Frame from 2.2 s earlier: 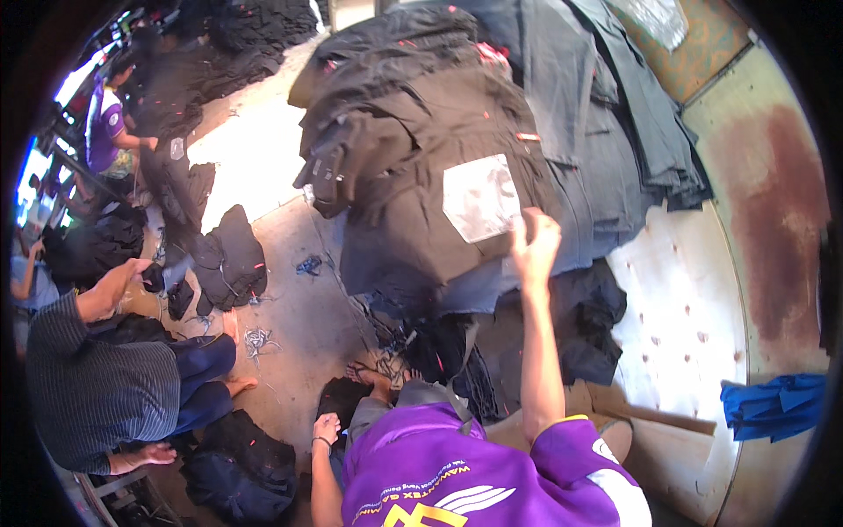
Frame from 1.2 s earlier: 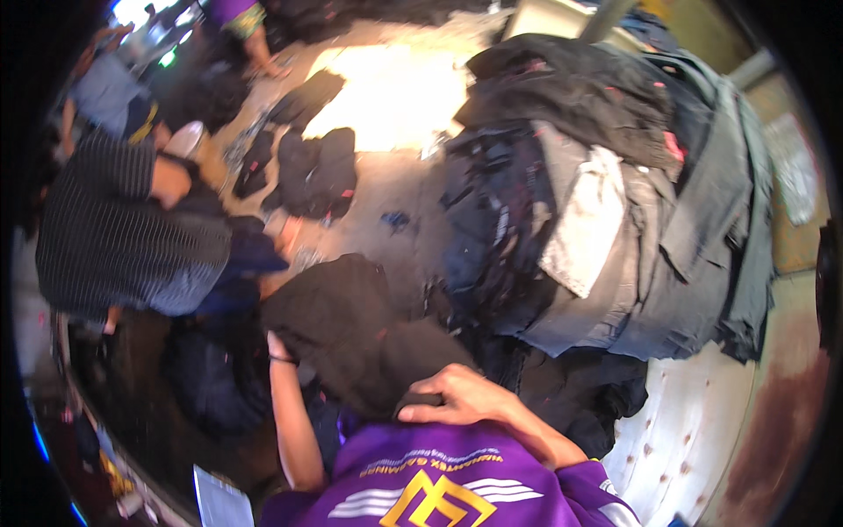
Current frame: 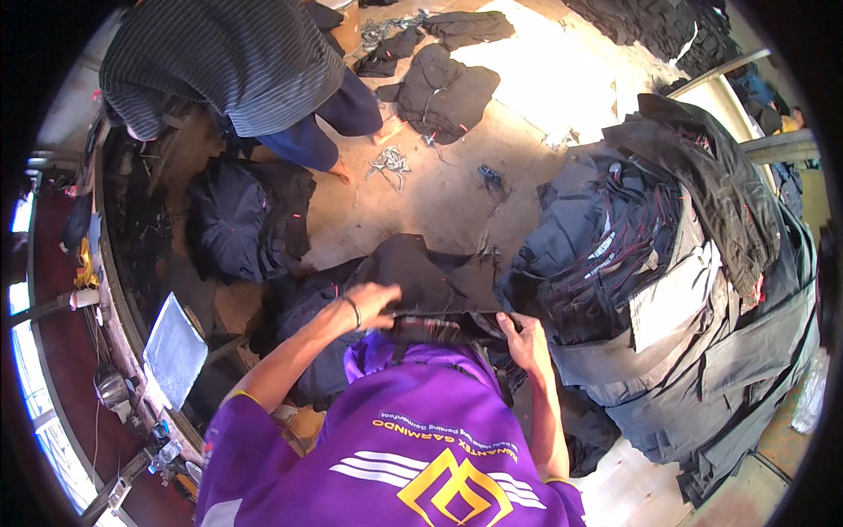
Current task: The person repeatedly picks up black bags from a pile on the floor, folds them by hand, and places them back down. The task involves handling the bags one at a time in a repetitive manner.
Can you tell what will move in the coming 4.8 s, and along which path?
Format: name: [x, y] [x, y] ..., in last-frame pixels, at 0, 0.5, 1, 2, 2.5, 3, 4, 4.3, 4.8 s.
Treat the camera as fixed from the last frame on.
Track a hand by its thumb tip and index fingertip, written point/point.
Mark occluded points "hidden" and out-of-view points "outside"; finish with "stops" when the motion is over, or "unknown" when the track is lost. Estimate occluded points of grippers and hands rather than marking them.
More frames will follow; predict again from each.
black trousers with pocket patch: [428, 279] [444, 279] [475, 239] [441, 346] [452, 330] [440, 311] [485, 373] [438, 345] [502, 170]
left hand: [390, 315]/[396, 302] [392, 283]/[399, 264] [412, 211]/[432, 196] [397, 329]/[390, 317] [425, 343]/[421, 321] [421, 341]/[427, 322] [444, 390]/[449, 374] [372, 354]/[388, 344] [302, 178]/[320, 125]
right hand: [500, 316]/[502, 320] [499, 330]/[507, 302] [588, 237]/[583, 226] [488, 392]/[491, 380] [492, 349]/[487, 330] [455, 371]/[461, 341] [479, 435]/[494, 395] [493, 405]/[492, 394] [686, 226]/[694, 197]

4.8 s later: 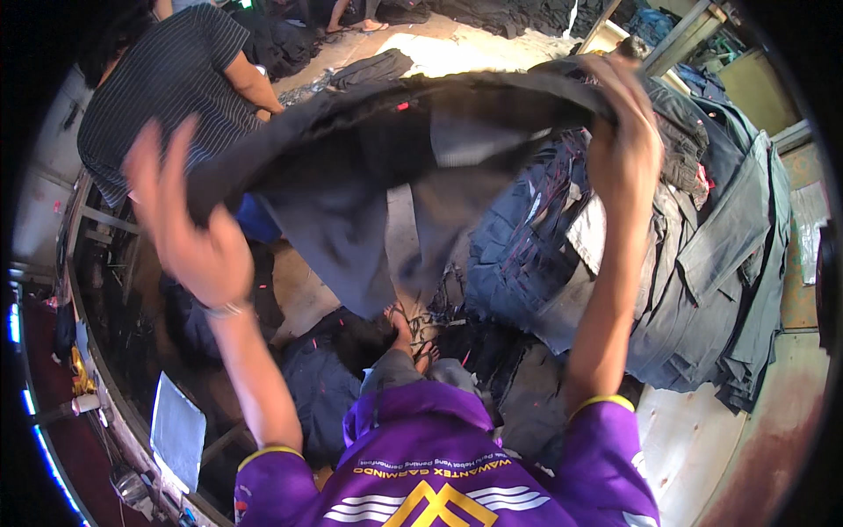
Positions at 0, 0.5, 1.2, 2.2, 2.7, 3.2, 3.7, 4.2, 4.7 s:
black trousers with pocket patch: [395, 165] [404, 360] [622, 385] [575, 403] stops
left hand: [237, 211]/[240, 166] [325, 344]/[336, 342] [408, 290]/[408, 272] [362, 357]/[359, 359] [364, 324]/[359, 327] [344, 289]/[343, 294] [346, 234]/[339, 240] [400, 183]/[395, 183] [389, 169]/[396, 168]
right hand: [568, 134]/[564, 107] [464, 382]/[472, 371] [683, 475]/[697, 473] [458, 403]/[468, 394] [472, 331]/[475, 327] [429, 249]/[434, 247] [417, 217]/[423, 224] [417, 197]/[419, 201] [434, 212]/[439, 224]

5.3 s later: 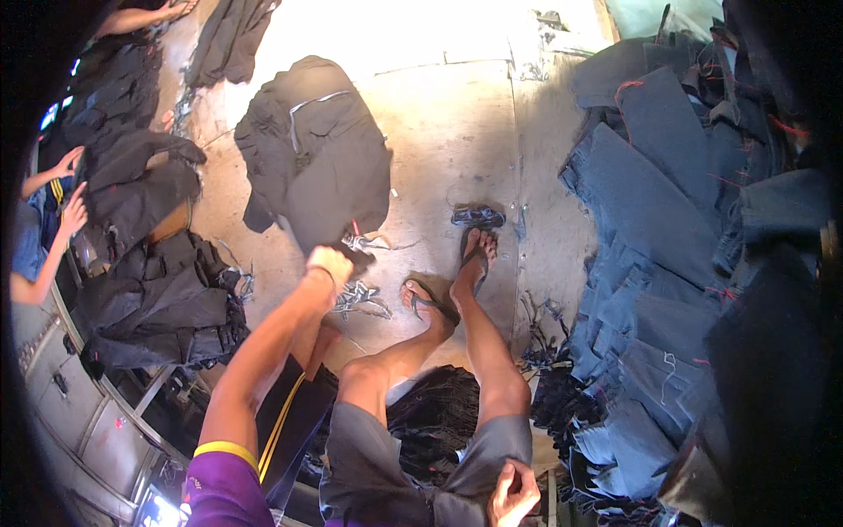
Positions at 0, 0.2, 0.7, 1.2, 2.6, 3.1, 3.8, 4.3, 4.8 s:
black trousers with pocket patch: [336, 204] [376, 242] [411, 218] [411, 218] [769, 442] [787, 408] stops
black trousers with pocket patch: [306, 132] [306, 132] [326, 139] [338, 169] outside outside outside outside outside
left hand: [338, 282]/[336, 276] [401, 333]/[405, 322] [384, 175]/[380, 162] [377, 225]/[373, 220] unknown
right hand: [505, 471]/[508, 467] [513, 449]/[514, 452] [557, 430]/[560, 432] [534, 432]/[536, 432] unknown

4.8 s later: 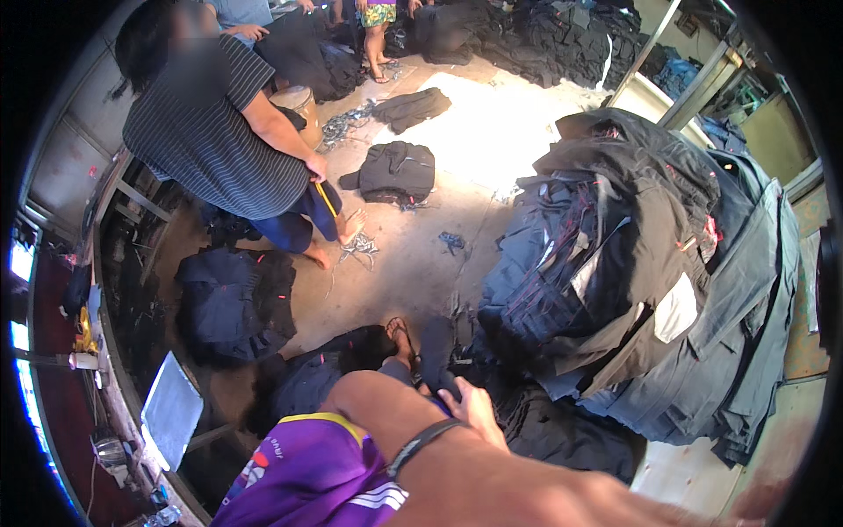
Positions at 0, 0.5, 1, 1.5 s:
black trousers with pocket patch: [439, 358] [434, 368] [436, 360] [468, 374]
left hand: outside outside [440, 505]/outside [561, 297]/[563, 270]

